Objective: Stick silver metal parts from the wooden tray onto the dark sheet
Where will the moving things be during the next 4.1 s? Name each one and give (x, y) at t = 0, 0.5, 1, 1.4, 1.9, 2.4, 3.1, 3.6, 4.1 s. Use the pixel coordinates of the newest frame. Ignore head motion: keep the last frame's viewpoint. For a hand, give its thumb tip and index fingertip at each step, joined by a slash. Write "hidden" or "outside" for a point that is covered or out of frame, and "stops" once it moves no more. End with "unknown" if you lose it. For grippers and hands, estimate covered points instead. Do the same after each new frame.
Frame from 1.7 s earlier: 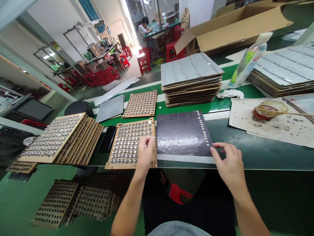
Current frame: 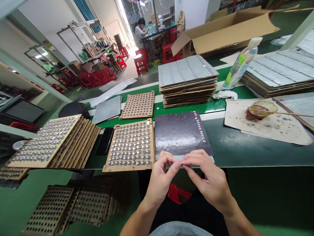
left hand: (180, 160)/(180, 168) (176, 162)/(177, 168) (176, 163)/(178, 169) (174, 160)/(177, 168) (176, 164)/(178, 169) (176, 167)/(180, 174) (176, 164)/(179, 171) stops
right hand: (185, 164)/(181, 166) (186, 167)/(184, 169) (192, 164)/(189, 167) (187, 171)/(185, 173) (193, 164)/(190, 167) (195, 163)/(188, 163) (187, 168)/(185, 173) (185, 166)/(184, 173) (186, 165)/(184, 169)

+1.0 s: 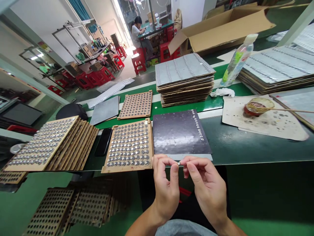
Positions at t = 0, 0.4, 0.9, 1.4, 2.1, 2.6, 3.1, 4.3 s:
right hand: (189, 162)/(186, 166) (184, 170)/(182, 172) (189, 162)/(187, 165) (192, 161)/(185, 162) (184, 167)/(182, 172) (182, 165)/(181, 172) (183, 163)/(181, 168) (186, 154)/(187, 160)

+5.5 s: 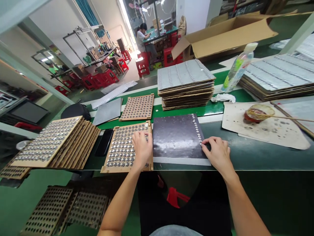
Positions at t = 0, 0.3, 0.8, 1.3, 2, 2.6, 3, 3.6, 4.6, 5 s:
small silver metal part: hidden (174, 154) (177, 165) (177, 165) (178, 168) (178, 170) (177, 166) (176, 164) (156, 140) hidden
left hand: (148, 134)/(150, 136) (172, 152)/(173, 157) (175, 162)/(175, 169) (173, 163)/(174, 170) (174, 166)/(175, 172) (174, 167)/(176, 173) (171, 163)/(174, 170) (172, 160)/(175, 170) (154, 138)/(157, 144) (144, 129)/(141, 130)
right hand: (203, 144)/(203, 144) (190, 152)/(189, 153) (181, 164)/(179, 166) (182, 166)/(179, 169) (187, 163)/(184, 169) (182, 164)/(182, 173) (181, 168)/(179, 171) (180, 166)/(179, 170) (191, 154)/(190, 151) (205, 148)/(203, 146)

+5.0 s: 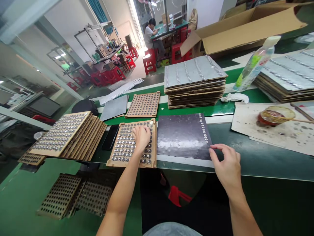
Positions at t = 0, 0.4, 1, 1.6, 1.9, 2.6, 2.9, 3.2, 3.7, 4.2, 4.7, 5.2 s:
small silver metal part: hidden hidden (185, 160) (183, 166) (180, 165) (181, 166) (181, 167) (181, 165) (180, 163) (184, 158) (184, 160) (182, 163)
left hand: (149, 127)/(146, 127) (145, 129)/(147, 131) (183, 157)/(183, 163) (181, 163)/(182, 168) (176, 162)/(176, 169) (176, 164)/(178, 170) (176, 164)/(179, 171) (175, 163)/(177, 170) (176, 161)/(177, 167) (180, 156)/(182, 161) (181, 156)/(183, 163) (177, 160)/(178, 166)
right hand: (212, 149)/(210, 148) (210, 145)/(210, 144) (188, 159)/(188, 161) (186, 168)/(184, 168) (182, 173)/(181, 165) (192, 167)/(189, 170) (194, 166)/(190, 170) (190, 175)/(188, 167) (192, 164)/(191, 171) (189, 154)/(189, 159) (195, 154)/(190, 154) (184, 162)/(183, 167)

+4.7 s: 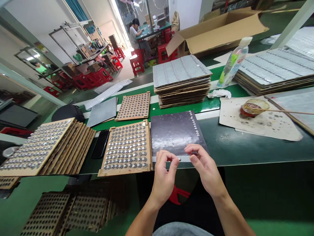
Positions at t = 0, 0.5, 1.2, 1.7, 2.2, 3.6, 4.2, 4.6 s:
small silver metal part: (179, 159) (178, 163) (176, 164) (175, 163) (175, 164) hidden hidden hidden
small silver metal part: hidden hidden hidden hidden hidden hidden (165, 145) (176, 161)
left hand: (176, 156)/(178, 162) (173, 160)/(175, 167) (172, 161)/(174, 169) (174, 162)/(176, 170) (170, 162)/(173, 170) (139, 123)/(135, 122) (162, 144)/(164, 148) (174, 158)/(175, 164)
right hand: (189, 152)/(185, 152) (180, 162)/(180, 166) (179, 165)/(179, 170) (176, 163)/(176, 162) (182, 162)/(181, 168) (200, 138)/(200, 137) (190, 140)/(189, 142) (180, 161)/(177, 162)

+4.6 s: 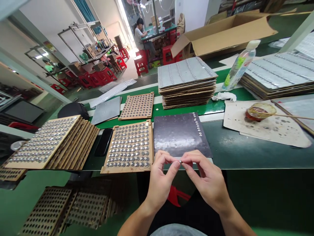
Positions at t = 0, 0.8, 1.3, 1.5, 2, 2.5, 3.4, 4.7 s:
left hand: (178, 158)/(179, 164) (177, 162)/(178, 170) (176, 161)/(178, 170) (176, 160)/(178, 169) (177, 160)/(179, 169) (176, 159)/(177, 169) (176, 162)/(179, 170) (144, 122)/(142, 123)
right hand: (184, 161)/(181, 163) (186, 164)/(185, 168) (186, 165)/(185, 169) (184, 166)/(184, 170) (188, 163)/(187, 161) (187, 164)/(186, 168) (188, 160)/(184, 159) (203, 138)/(203, 137)

